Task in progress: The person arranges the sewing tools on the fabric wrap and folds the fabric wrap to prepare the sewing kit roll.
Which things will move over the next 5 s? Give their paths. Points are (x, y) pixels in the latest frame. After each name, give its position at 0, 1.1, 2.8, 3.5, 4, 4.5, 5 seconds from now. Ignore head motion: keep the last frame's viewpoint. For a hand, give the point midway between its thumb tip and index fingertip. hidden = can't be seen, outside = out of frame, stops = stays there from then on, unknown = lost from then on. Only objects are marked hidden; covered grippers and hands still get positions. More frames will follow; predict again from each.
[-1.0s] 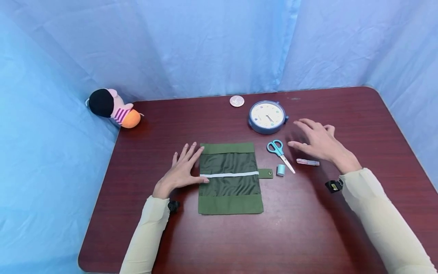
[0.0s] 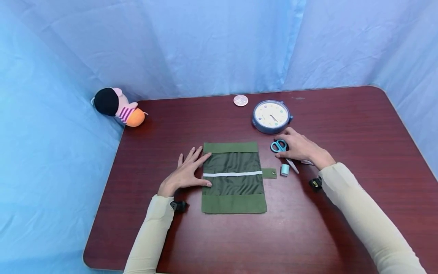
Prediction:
scissors with turquoise handles: (283, 152) (285, 142) (256, 143) (248, 145) (237, 145) (228, 149) (222, 157)
right hand: (278, 147) (284, 131) (257, 140) (251, 133) (242, 132) (233, 135) (226, 143)

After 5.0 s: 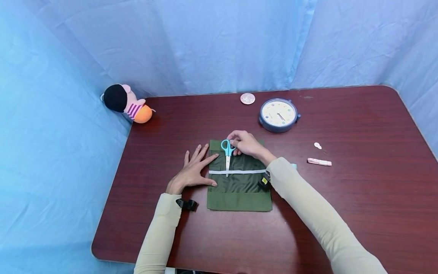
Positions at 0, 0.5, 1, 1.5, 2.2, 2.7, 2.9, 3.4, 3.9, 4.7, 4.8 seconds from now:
scissors with turquoise handles: (228, 155) (228, 162) (228, 166) (227, 169) (227, 169) (227, 170) (227, 171) stops
right hand: (232, 141) (232, 147) (231, 152) (230, 154) (230, 155) (230, 155) (230, 157) (230, 161) (230, 162) (237, 151) (242, 149)

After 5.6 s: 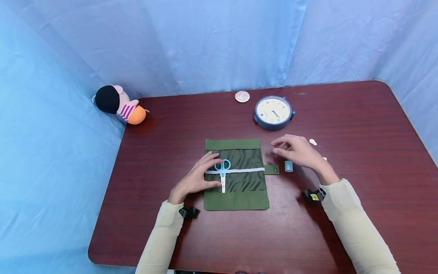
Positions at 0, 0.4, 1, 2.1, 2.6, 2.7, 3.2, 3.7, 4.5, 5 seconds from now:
light blue thread spool: (289, 166) (289, 166) (289, 166) (288, 165) (283, 159) (278, 158) (257, 155) (244, 157) (238, 160) (237, 160)
right hand: (275, 147) (287, 153) (293, 161) (292, 165) (287, 160) (282, 159) (261, 155) (248, 158) (241, 161) (241, 162)

